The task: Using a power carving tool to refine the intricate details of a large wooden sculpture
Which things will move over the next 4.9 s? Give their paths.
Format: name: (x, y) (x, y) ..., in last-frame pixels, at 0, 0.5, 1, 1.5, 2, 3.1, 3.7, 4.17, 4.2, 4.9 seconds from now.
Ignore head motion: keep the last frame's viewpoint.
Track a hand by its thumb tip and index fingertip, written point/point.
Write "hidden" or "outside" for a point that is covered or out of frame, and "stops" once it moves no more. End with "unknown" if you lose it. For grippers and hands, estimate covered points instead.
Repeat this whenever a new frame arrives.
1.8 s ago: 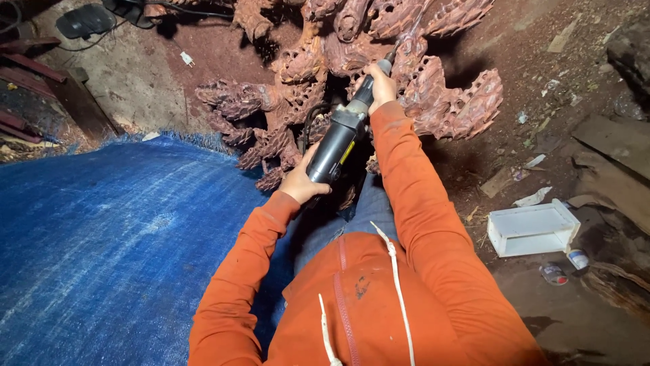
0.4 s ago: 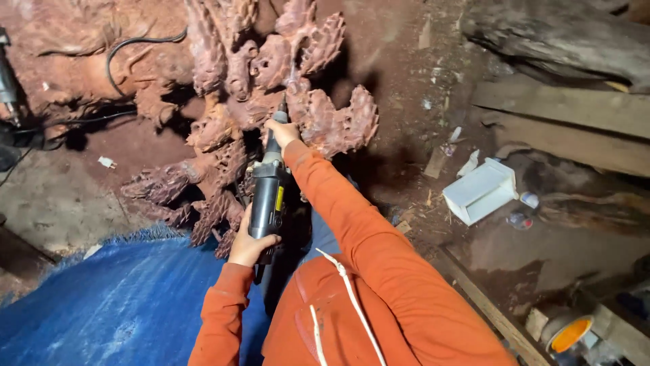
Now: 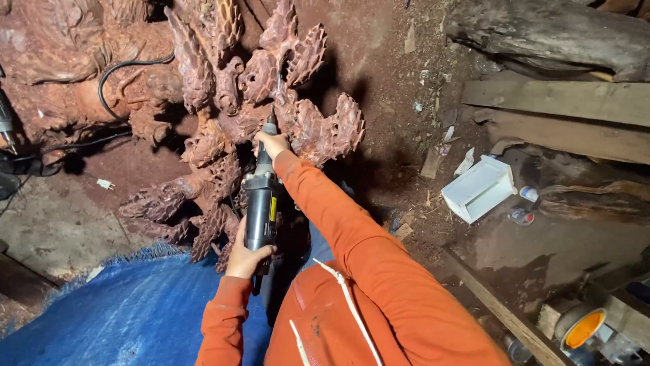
black and grey power carving tool: (262, 187) (262, 185) (271, 180) (270, 174) (263, 178) (267, 178) (278, 170) (281, 181) (281, 181) (280, 187)
left hand: (285, 244)/(255, 211) (283, 244)/(254, 208) (286, 236)/(257, 201) (276, 236)/(251, 197) (257, 244)/(239, 200) (253, 245)/(237, 200) (273, 236)/(251, 195) (291, 242)/(263, 206) stops
right hand: (256, 138)/(274, 137) (248, 132)/(266, 134) (268, 126)/(272, 133) (274, 120)/(277, 125) (276, 123)/(276, 129) (283, 123)/(283, 129) (285, 119)/(288, 124) (279, 129)/(283, 133) (278, 129)/(283, 133) (277, 136)/(286, 135)

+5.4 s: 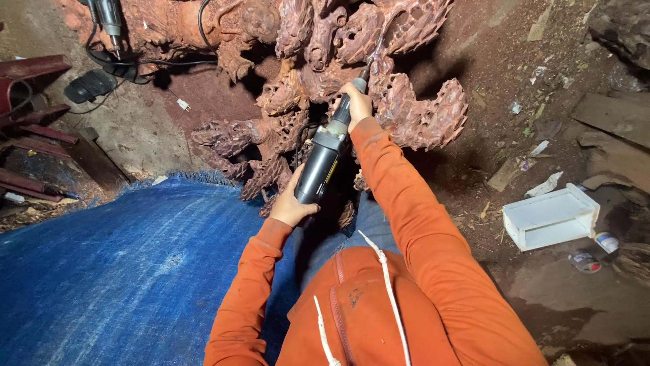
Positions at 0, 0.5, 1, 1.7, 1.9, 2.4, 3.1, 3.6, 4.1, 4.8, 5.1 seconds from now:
black and grey power carving tool: (329, 142) (326, 146) (324, 146) (304, 162) (294, 150) (292, 138) (292, 143) (290, 143) (281, 141) (289, 144) (283, 125)
left hand: (328, 208)/(308, 162) (330, 210)/(309, 167) (327, 212)/(307, 168) (308, 226)/(286, 182) (283, 213)/(268, 166) (272, 205)/(261, 153) (276, 209)/(263, 158) (274, 210)/(259, 159) (260, 207)/(250, 156) (278, 210)/(263, 161) (245, 192)/(249, 132)
right hand: (342, 88)/(344, 93) (334, 92)/(338, 99) (334, 93)/(337, 98) (309, 109)/(315, 114) (311, 95)/(314, 101) (313, 87)/(312, 93) (310, 91)/(309, 98) (305, 91)/(305, 98) (307, 89)/(307, 97) (304, 90)/(305, 97) (320, 76)/(317, 84)

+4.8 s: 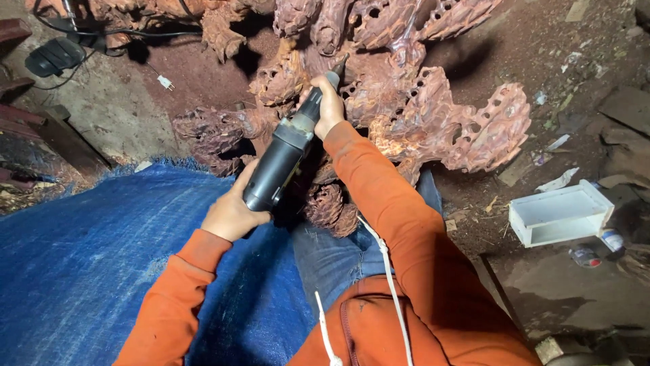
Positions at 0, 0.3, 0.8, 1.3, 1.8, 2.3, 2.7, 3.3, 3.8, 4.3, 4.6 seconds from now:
black and grey power carving tool: (290, 140) (285, 119) (295, 125) (299, 125) (303, 131) (303, 131) (301, 113) (303, 105) (312, 114) (309, 106) (314, 127)
left hand: (274, 216)/(260, 160) (238, 195)/(245, 127) (267, 211)/(258, 145) (285, 208)/(266, 148) (293, 208)/(272, 156) (298, 210)/(275, 154) (268, 199)/(264, 133) (273, 190)/(264, 121) (295, 204)/(280, 137) (282, 196)/(279, 122) (302, 213)/(286, 152)
right hand: (311, 80)/(311, 87) (330, 65)/(326, 73) (320, 66)/(317, 73) (319, 64)/(318, 73) (316, 69)/(315, 77) (316, 70)/(316, 78) (328, 59)/(324, 65) (328, 52)/(323, 59) (323, 57)/(319, 68) (330, 53)/(326, 58) (325, 65)/(323, 69)

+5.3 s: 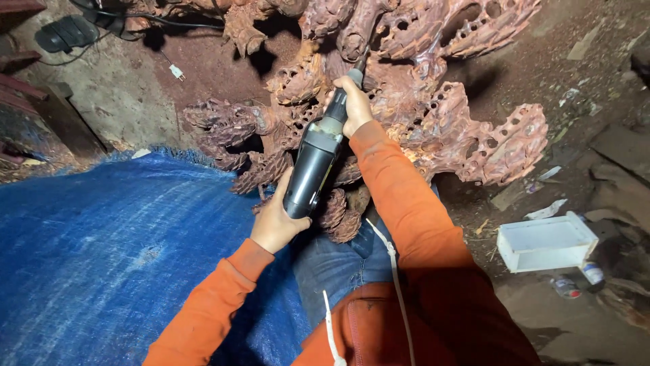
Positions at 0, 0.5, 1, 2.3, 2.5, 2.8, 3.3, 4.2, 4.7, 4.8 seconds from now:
black and grey power carving tool: (321, 144) (328, 134) (320, 136) (319, 140) (315, 144) (320, 134) (315, 141) (325, 152) (332, 155) (334, 156)
left hand: (316, 215)/(293, 164) (314, 214)/(295, 158) (309, 216)/(289, 163) (303, 216)/(285, 163) (301, 220)/(281, 168) (299, 208)/(284, 156) (305, 217)/(288, 162) (336, 210)/(308, 172) (341, 211)/(317, 178) (342, 216)/(320, 179)
right hand: (335, 80)/(336, 87) (343, 64)/(341, 67) (331, 70)/(332, 70) (330, 72)/(332, 73) (325, 76)/(325, 77) (337, 68)/(337, 70) (323, 75)/(324, 76) (326, 90)/(334, 93) (330, 96)/(339, 96) (334, 95)/(342, 96)

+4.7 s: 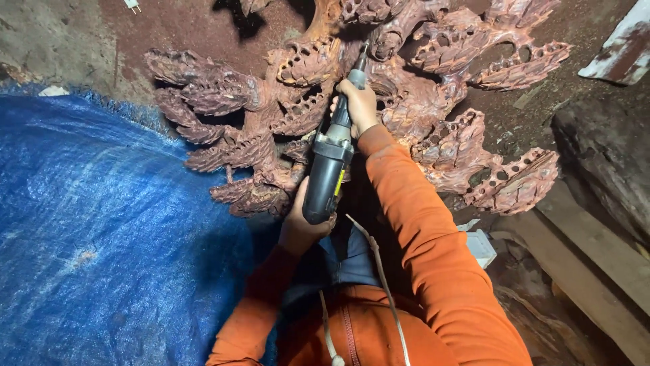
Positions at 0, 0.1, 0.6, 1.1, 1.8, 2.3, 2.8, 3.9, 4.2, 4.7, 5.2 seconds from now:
black and grey power carving tool: (332, 153) (334, 154) (342, 156) (346, 158) (349, 162) (356, 159) (358, 161) (350, 157) (336, 153) (341, 138) (330, 157)
left hand: (342, 216)/(314, 174) (342, 222)/(316, 176) (351, 230)/(326, 184) (358, 233)/(331, 187) (357, 237)/(332, 190) (363, 236)/(338, 189) (365, 237)/(340, 191) (358, 228)/(332, 182) (340, 226)/(317, 177) (323, 216)/(309, 162) (336, 229)/(312, 182)
right hand: (339, 86)/(346, 88) (342, 86)/(348, 88) (336, 90)/(360, 91) (342, 94)/(370, 89) (347, 95)/(373, 92) (354, 93)/(381, 90) (354, 97)/(379, 91) (342, 92)/(365, 87) (331, 85)/(345, 82) (362, 68)/(365, 63) (333, 89)/(343, 86)

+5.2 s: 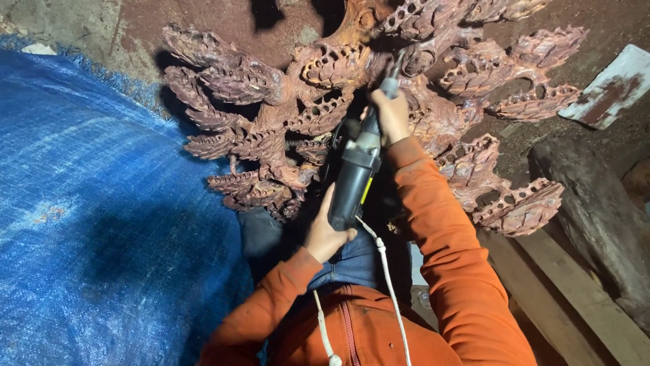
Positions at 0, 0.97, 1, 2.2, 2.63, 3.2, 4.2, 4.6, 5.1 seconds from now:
black and grey power carving tool: (361, 160) (378, 158) (379, 159) (357, 169) (364, 140) (387, 117) stops
left hand: (365, 232)/(341, 182) (390, 230)/(368, 191) (393, 231)/(373, 194) (361, 246)/(334, 196) (364, 219)/(345, 158) (349, 190)/(355, 127) (350, 189)/(362, 123) (350, 191)/(355, 125) (349, 192)/(350, 129)
right hand: (371, 93)/(378, 92) (375, 93)/(401, 86) (378, 94)/(404, 86) (368, 110)/(386, 105) (390, 75)/(397, 75) (425, 58)/(422, 57) (421, 56)/(421, 54) (419, 54)/(419, 51) (417, 55)/(415, 53)

